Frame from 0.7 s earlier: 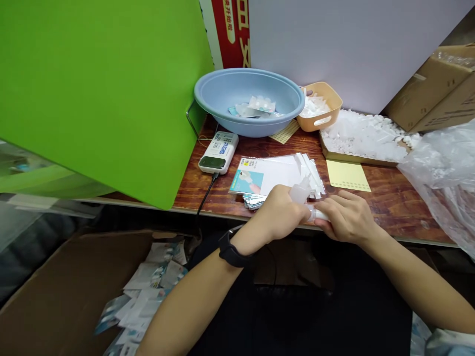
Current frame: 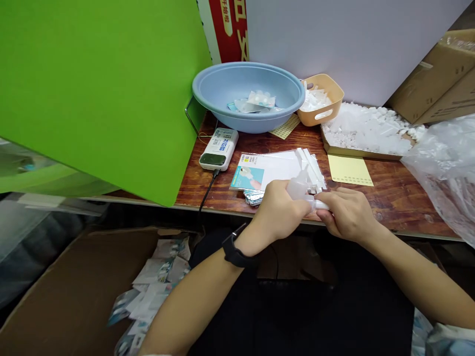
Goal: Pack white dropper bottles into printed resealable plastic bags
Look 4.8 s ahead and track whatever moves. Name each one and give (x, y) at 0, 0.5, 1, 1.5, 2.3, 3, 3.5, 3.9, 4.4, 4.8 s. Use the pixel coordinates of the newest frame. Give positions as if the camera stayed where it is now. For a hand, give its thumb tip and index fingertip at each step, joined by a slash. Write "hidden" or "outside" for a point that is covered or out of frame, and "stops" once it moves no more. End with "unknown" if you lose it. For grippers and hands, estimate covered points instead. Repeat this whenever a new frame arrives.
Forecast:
pair of white dropper bottles: (301, 193) (317, 215) (299, 184) (309, 193) (315, 197) (312, 204) (311, 210) (318, 212) (300, 176) (297, 176)
left hand: (305, 208)/(301, 208) (311, 213)/(310, 206) (283, 181)/(289, 174) (299, 180)/(295, 178) (302, 180)/(297, 183) (304, 183)/(299, 187) (306, 188)/(301, 194) (314, 189)/(314, 182) (302, 182)/(307, 172) (305, 181)/(303, 173)
right hand: (316, 212)/(314, 207) (322, 197)/(325, 221) (331, 194)/(334, 185) (322, 202)/(320, 200) (322, 207)/(321, 199) (312, 208)/(321, 218) (312, 212)/(317, 216) (321, 205)/(324, 233) (349, 178)/(345, 179) (349, 178)/(346, 180)

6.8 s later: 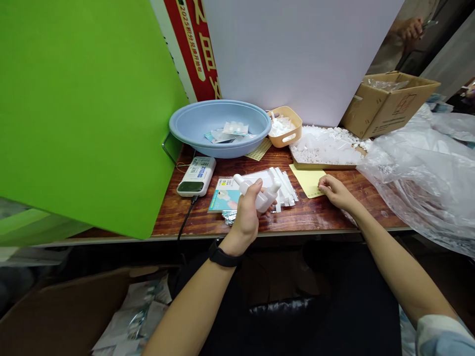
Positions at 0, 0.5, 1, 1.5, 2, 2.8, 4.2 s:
pair of white dropper bottles: (260, 195) (274, 196) (269, 195) (262, 194) (248, 188) (306, 186) (279, 203)
left hand: (262, 178)/(271, 196) (260, 180)/(276, 182) (263, 181)/(278, 181) (258, 182)/(271, 181) (261, 182)/(263, 184) (318, 197)/(300, 180) (282, 217)/(284, 199)
right hand: (320, 186)/(323, 190) (280, 199)/(282, 203) (273, 196)/(276, 201) (264, 196)/(264, 194) (277, 193)/(276, 175) (311, 191)/(313, 184) (276, 193)/(273, 199)

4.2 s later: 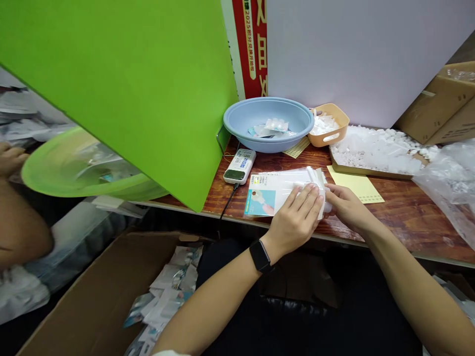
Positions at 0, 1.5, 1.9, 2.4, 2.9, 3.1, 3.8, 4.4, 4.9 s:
pair of white dropper bottles: (318, 201) hidden (322, 185) (310, 188) (299, 191) (297, 191) hidden hidden (334, 230)
printed resealable plastic bag: (281, 194) (315, 185) (306, 184) (297, 184) (321, 195) (320, 197) (321, 213) (311, 201) (332, 222)
left hand: (319, 215)/(323, 197) (352, 221)/(351, 188) (312, 192)/(321, 170) (322, 195)/(327, 179) (340, 212)/(344, 196) (339, 212)/(341, 196) (333, 189)/(325, 186) (320, 186)/(319, 184) (320, 205)/(306, 165)
right hand: (317, 190)/(310, 195) (349, 170)/(329, 167) (359, 185)/(342, 166) (329, 219)/(315, 206) (331, 220)/(338, 233) (333, 220)/(340, 234) (353, 199)/(368, 172) (342, 204)/(351, 179) (363, 209)/(349, 193)

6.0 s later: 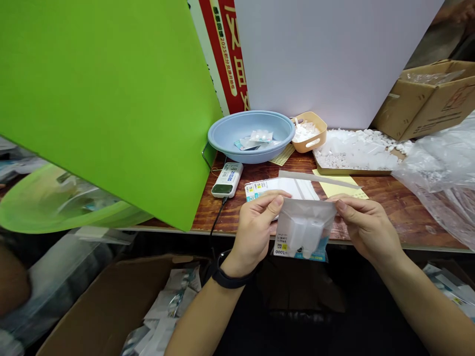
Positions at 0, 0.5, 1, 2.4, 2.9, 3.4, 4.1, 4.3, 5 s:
printed resealable plastic bag: (304, 228) (330, 217) (322, 201) (311, 175) (306, 180) (307, 184) (306, 188) (303, 187) (315, 224)
left hand: (290, 196)/(291, 207) (303, 210)/(318, 224) (301, 213)/(309, 214) (289, 193)/(285, 185) (284, 186)/(291, 183) (281, 183)/(287, 183) (276, 182)/(281, 181) (275, 182)/(280, 180) (312, 230)/(323, 226)
right hand: (335, 202)/(332, 205) (373, 216)/(361, 210) (360, 215)/(353, 211) (330, 204)/(337, 198) (330, 202)/(334, 206) (323, 213)/(319, 212) (323, 214)/(319, 218) (323, 212)/(320, 217) (330, 228)/(318, 224)

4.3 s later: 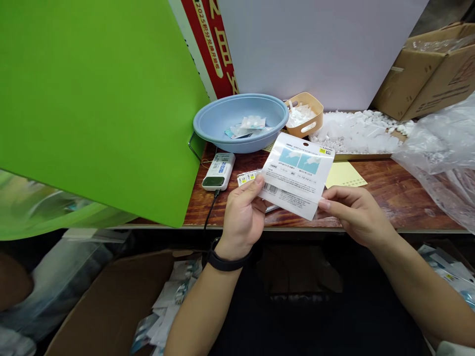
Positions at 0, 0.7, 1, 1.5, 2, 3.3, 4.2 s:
printed resealable plastic bag: (296, 176) (309, 216) (313, 228) (319, 238) (319, 229) (291, 219) (276, 238)
left hand: (265, 171)/(270, 170) (306, 223)/(319, 218) (308, 230)/(319, 232) (310, 235)/(321, 246) (314, 226)/(315, 237) (279, 223)/(287, 214) (270, 209)/(277, 214)
right hand: (318, 203)/(315, 208) (326, 220)/(312, 216) (324, 229)/(318, 237) (326, 239)/(332, 251) (326, 225)/(330, 233) (305, 190)/(312, 199) (278, 213)/(284, 222)

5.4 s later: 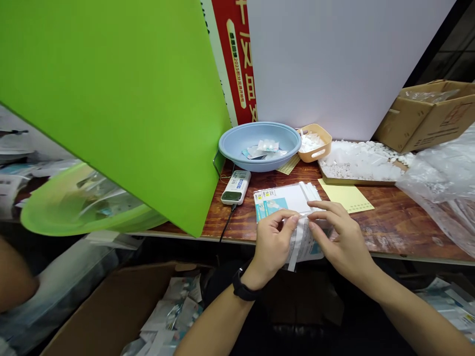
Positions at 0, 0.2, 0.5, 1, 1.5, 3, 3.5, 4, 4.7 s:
printed resealable plastic bag: (307, 241) (309, 238) (311, 239) (303, 231) (306, 231) (297, 230) (300, 234) (306, 235) (309, 240)
left hand: (299, 216)/(304, 221) (302, 217)/(307, 222) (303, 218)/(309, 222) (303, 219)/(314, 225) (305, 220)/(314, 226) (291, 210)/(294, 212) (294, 208)/(294, 213) (306, 211)/(306, 214) (302, 208)/(309, 216)
right hand: (311, 223)/(307, 222) (311, 221)/(309, 222) (311, 220)/(311, 223) (307, 224)/(304, 226) (310, 224)/(312, 231) (301, 230)/(291, 214) (309, 237)/(300, 219) (314, 238)/(306, 222) (318, 242)/(311, 227)

